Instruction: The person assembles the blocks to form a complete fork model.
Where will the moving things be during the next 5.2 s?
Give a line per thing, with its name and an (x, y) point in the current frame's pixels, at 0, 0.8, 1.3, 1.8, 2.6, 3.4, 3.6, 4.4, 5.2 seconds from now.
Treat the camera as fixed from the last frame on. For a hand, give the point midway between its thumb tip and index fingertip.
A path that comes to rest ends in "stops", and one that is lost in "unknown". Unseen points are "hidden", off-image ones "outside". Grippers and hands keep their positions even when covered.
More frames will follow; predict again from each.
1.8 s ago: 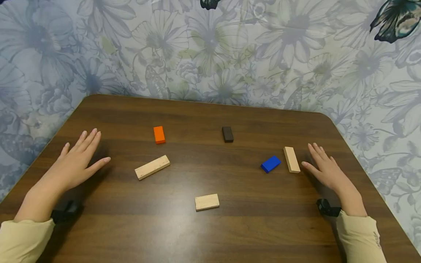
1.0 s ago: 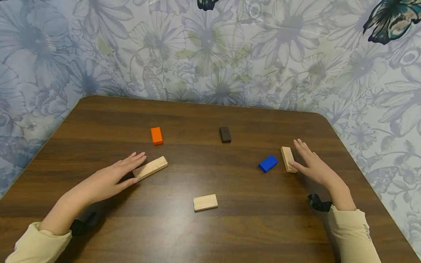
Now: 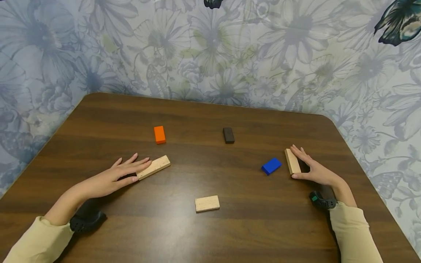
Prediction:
long light wooden block: (293, 161) (292, 162) (294, 158) (279, 144) (230, 137) (214, 153) (213, 156) stops
right hand: (287, 161) (285, 162) (287, 157) (272, 143) (224, 137) (207, 154) (206, 156) (205, 156) (208, 150)

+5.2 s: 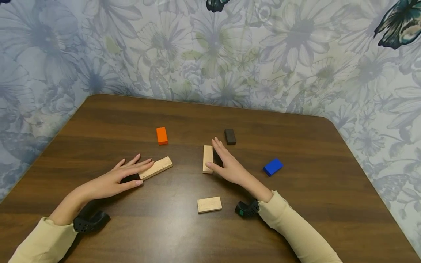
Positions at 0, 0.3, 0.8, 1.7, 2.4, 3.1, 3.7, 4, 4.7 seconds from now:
long light wooden block: (155, 169) (155, 169) (155, 169) (155, 169) (155, 162) (157, 156) (190, 136) (202, 131) (209, 135)

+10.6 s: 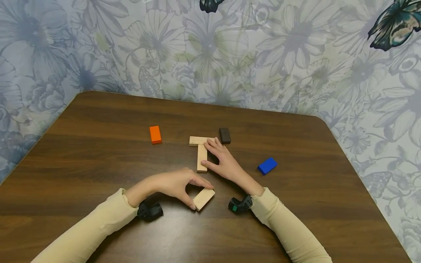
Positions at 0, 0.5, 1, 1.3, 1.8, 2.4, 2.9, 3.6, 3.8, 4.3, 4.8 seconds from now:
short light wooden block: (203, 199) (198, 186) (202, 190) (203, 195) (204, 193) (204, 190) (205, 187) stops
left hand: (200, 197) (196, 184) (198, 189) (197, 195) (196, 193) (197, 190) (200, 184) unknown

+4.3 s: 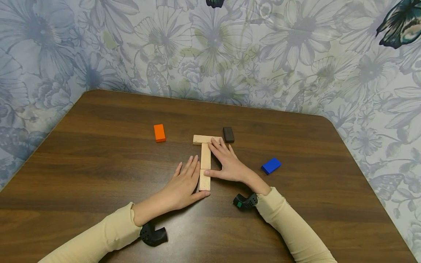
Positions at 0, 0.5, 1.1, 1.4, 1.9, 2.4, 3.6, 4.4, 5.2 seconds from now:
blue block: (271, 166) (271, 166) (271, 166) (271, 166) (271, 166) (269, 163) (231, 133) (217, 128) (218, 130)

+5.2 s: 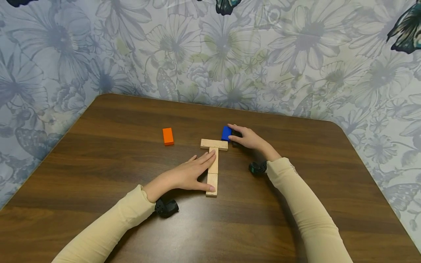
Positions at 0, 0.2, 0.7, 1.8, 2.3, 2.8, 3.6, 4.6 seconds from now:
dark brown block: (236, 137) (236, 137) (236, 137) (236, 137) (236, 137) (236, 137) (238, 138) (229, 124)
right hand: (223, 130) (222, 130) (223, 130) (235, 136) (233, 137) (233, 137) (234, 138) (225, 125)

